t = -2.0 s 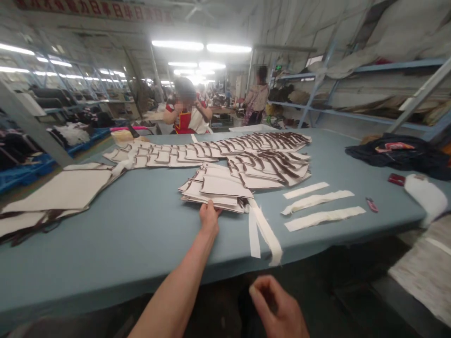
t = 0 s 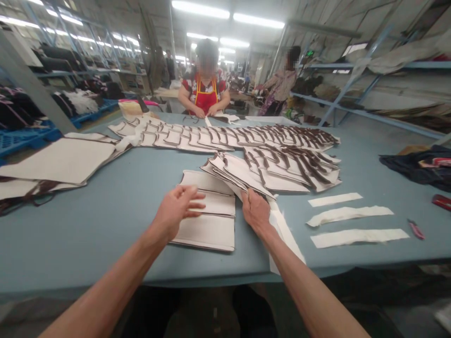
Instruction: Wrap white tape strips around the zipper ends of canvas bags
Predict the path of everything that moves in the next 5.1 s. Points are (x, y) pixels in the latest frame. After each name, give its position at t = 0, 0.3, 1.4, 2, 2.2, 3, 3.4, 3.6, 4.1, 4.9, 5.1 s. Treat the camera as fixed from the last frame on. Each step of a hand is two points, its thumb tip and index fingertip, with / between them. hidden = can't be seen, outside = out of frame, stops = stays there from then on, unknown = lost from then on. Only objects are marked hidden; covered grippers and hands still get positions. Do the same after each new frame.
cream canvas bag with brown zipper: (241, 172) (239, 173) (226, 174) (234, 159) (233, 156) (341, 187) outside hidden hidden outside outside
stack of cream canvas bags: (231, 181) (230, 182) (231, 199) stops
left hand: (200, 189)/(200, 193) (213, 166)/(214, 167) (204, 210)/(208, 209) (209, 204)/(211, 207) (210, 203)/(211, 205) unknown
right hand: (244, 193)/(245, 197) (243, 195)/(244, 198) (246, 192)/(243, 187) (240, 166)/(242, 172) (240, 158)/(243, 167) (424, 186)/(376, 163) outside outside outside outside outside

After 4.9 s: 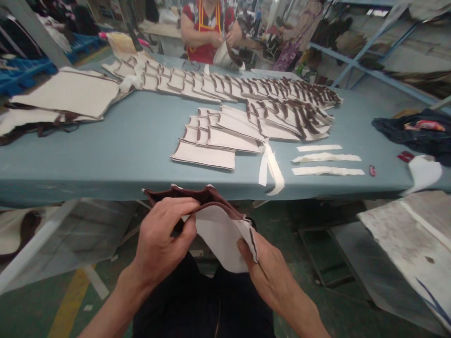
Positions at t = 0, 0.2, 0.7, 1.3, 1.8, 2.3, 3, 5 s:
cream canvas bag with brown zipper: (215, 230) (220, 234) (212, 260) (199, 258) (203, 256) (203, 248) (204, 257) (245, 232)
left hand: (191, 215)/(202, 208) (202, 237)/(210, 237) (202, 257)/(209, 260) (205, 277)/(214, 286) (212, 277)/(216, 283) (214, 265)/(214, 272) (197, 234)/(197, 255) (243, 208)/(231, 205)
right hand: (242, 248)/(233, 227) (252, 256)/(234, 235) (216, 272)/(218, 254) (200, 287)/(213, 274) (215, 268)/(217, 273) (215, 268)/(214, 272) (201, 260)/(202, 273) (281, 194)/(281, 194)

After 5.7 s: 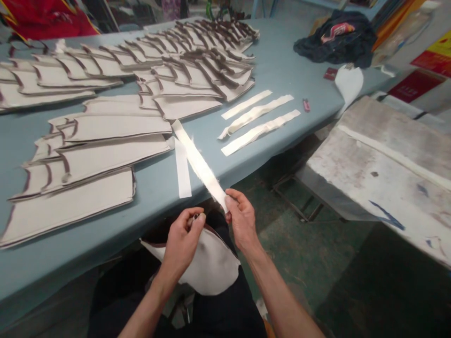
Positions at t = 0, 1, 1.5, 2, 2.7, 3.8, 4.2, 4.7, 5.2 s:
cream canvas bag with brown zipper: (206, 263) (209, 258) (212, 249) (213, 252) (208, 256) (171, 283) (96, 310) hidden hidden
short white tape strip: (183, 169) (183, 169) (183, 169) (183, 169) (183, 169) (167, 197) (163, 216) (108, 251) outside
long cream tape strip bundle: (201, 167) (197, 162) (196, 160) (198, 164) (199, 165) (184, 152) (193, 172) stops
left hand: (203, 214)/(203, 213) (209, 189)/(208, 182) (207, 187)/(209, 178) (203, 192)/(200, 178) (192, 197)/(195, 203) (161, 233)/(174, 227) (147, 257)/(159, 254) unknown
right hand: (225, 196)/(225, 194) (229, 185)/(227, 181) (225, 191)/(223, 185) (231, 184)/(229, 187) (222, 187)/(220, 190) (190, 173)/(188, 174) (152, 207)/(157, 222) outside/(78, 242) unknown

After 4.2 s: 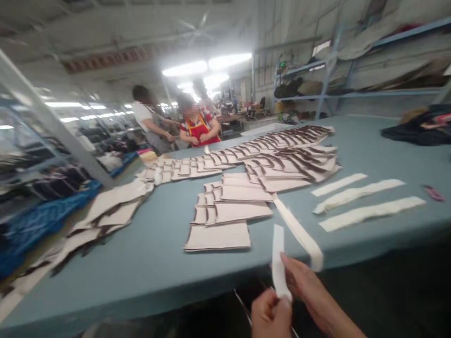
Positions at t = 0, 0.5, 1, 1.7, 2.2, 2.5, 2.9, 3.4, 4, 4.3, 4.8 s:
cream canvas bag with brown zipper: (247, 315) hidden hidden outside outside outside outside outside outside outside outside
short white tape strip: (279, 263) (254, 276) (254, 328) outside outside outside outside outside outside outside outside
right hand: (274, 251)/(269, 267) (243, 241)/(246, 256) (245, 288)/(240, 298) outside outside outside outside outside outside outside outside

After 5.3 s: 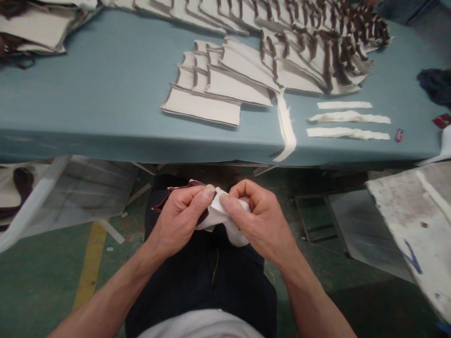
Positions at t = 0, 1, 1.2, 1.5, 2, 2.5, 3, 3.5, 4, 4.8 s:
cream canvas bag with brown zipper: (215, 214) (216, 217) (213, 217) (209, 212) (196, 211) (213, 216) (203, 218) (209, 221) (209, 229) (190, 249)
short white tape strip: (222, 205) (219, 207) (217, 207) (216, 207) (216, 211) (221, 206) (209, 214) (222, 216) (224, 217) (209, 239)
left hand: (215, 187)/(203, 216) (210, 203)/(210, 211) (209, 203)/(211, 211) (210, 201)/(213, 212) (212, 203)/(212, 210) (212, 191)/(216, 205) (209, 191)/(207, 199) (207, 176)/(198, 191) (226, 191)/(219, 208) (199, 192)/(199, 199)
right hand: (221, 196)/(230, 209) (214, 198)/(226, 207) (212, 198)/(224, 208) (214, 193)/(224, 209) (212, 189)/(219, 207) (221, 194)/(226, 211) (210, 220)/(213, 233) (235, 230)/(239, 246) (247, 222)/(255, 185) (185, 213)/(221, 208)

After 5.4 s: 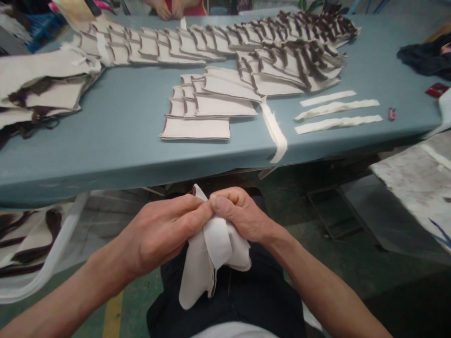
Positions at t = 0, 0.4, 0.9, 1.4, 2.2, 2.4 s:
cream canvas bag with brown zipper: (210, 252) (214, 259) (209, 247) (191, 253) stops
short white tape strip: (218, 241) (233, 251) (214, 240) (200, 252) (185, 271) (160, 300)
left hand: (198, 223)/(223, 214) (218, 222)/(214, 228) (217, 204)/(191, 213) (189, 218)/(186, 228) (182, 243)/(161, 261) (174, 248)/(150, 276)
right hand: (210, 197)/(220, 222) (213, 224)/(249, 229) (213, 203)/(231, 229) (201, 223)/(208, 238) (211, 218)/(223, 234) (212, 210)/(214, 220)

